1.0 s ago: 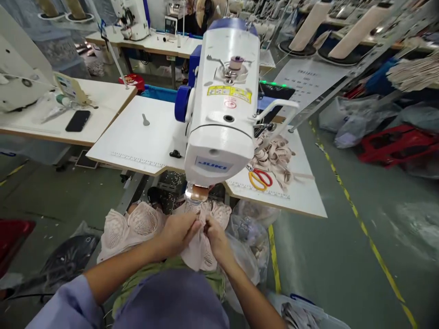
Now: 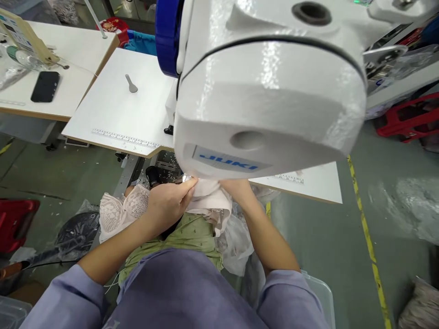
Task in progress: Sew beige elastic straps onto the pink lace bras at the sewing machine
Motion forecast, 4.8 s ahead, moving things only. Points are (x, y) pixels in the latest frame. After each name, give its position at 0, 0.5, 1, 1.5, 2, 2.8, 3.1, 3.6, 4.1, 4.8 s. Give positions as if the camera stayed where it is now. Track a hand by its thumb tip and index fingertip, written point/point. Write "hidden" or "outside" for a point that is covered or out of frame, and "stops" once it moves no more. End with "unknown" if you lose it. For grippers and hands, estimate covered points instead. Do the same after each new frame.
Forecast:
pink lace bra with beige strap: (209, 201) (210, 200) (205, 199) (210, 201) (212, 201) (205, 225) (201, 223) (198, 227) (197, 224) (195, 219)
left hand: (192, 188)/(194, 181) (190, 188)/(191, 183) (186, 189)/(187, 184) (193, 193)/(195, 190) (189, 195)/(193, 190) (186, 213)/(190, 201) (195, 226)/(190, 226) (189, 228)/(183, 230) (189, 236)/(190, 232) (189, 253)/(182, 252)
right hand: (209, 165)/(208, 168) (207, 164)/(207, 169) (205, 167)/(204, 159) (212, 167)/(213, 170) (216, 165)/(212, 165) (213, 198)/(211, 197) (203, 249)/(199, 248) (198, 256)/(195, 264) (198, 256)/(191, 267) (210, 235)/(206, 227)

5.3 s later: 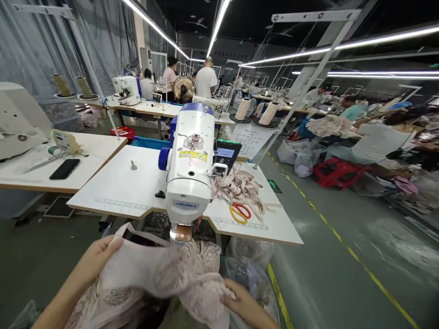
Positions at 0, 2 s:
pink lace bra with beige strap: (175, 274) (192, 270)
right hand: (217, 291)/(219, 294) (217, 242)/(212, 246)

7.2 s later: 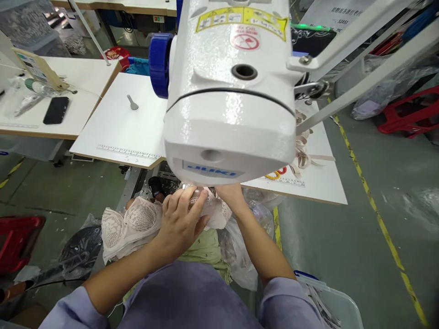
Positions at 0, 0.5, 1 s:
left hand: (206, 214)/(206, 192) (205, 210)/(207, 189) (188, 198)/(184, 180)

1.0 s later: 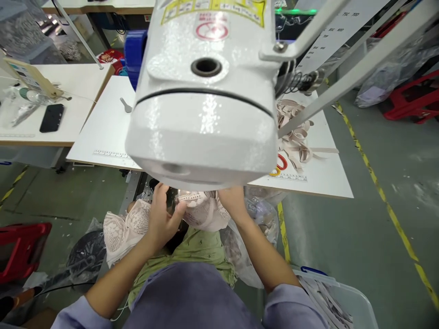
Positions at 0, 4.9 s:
pink lace bra with beige strap: (202, 209) (201, 221)

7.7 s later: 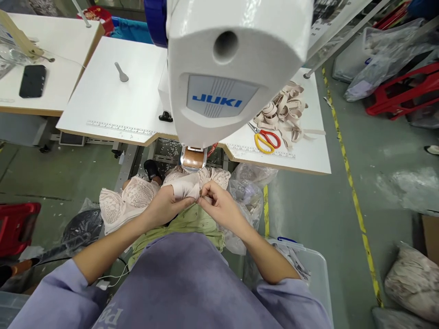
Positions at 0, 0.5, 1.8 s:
pink lace bra with beige strap: (195, 184) (198, 185) (188, 167)
left hand: (196, 199)/(193, 203) (198, 196)/(191, 202) (183, 188)/(194, 167)
right hand: (199, 200)/(204, 198) (197, 198)/(199, 201) (205, 160)/(213, 163)

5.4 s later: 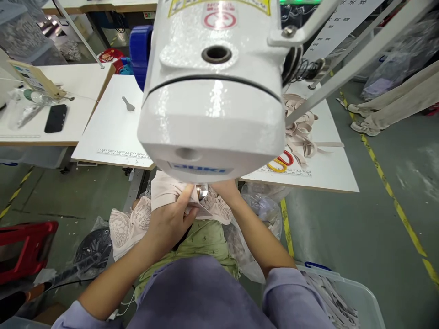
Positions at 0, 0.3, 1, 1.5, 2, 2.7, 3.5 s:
red and yellow scissors: (279, 162) (279, 162) (279, 162) (279, 162) (270, 154) (208, 257) (196, 253)
pink lace bra with beige strap: (192, 199) (192, 200) (203, 217) (201, 216) (209, 213) (202, 219) (196, 215)
left hand: (195, 207)/(192, 184) (202, 216)/(182, 184) (199, 229)/(192, 242) (191, 222)/(192, 232) (186, 213)/(179, 226) (185, 214)/(184, 226) (179, 216)/(180, 226)
right hand: (200, 161)/(203, 165) (216, 183)/(216, 173) (196, 234)/(200, 242) (194, 222)/(193, 214) (271, 162)/(271, 152) (219, 254)/(216, 236) (211, 255)/(206, 234)

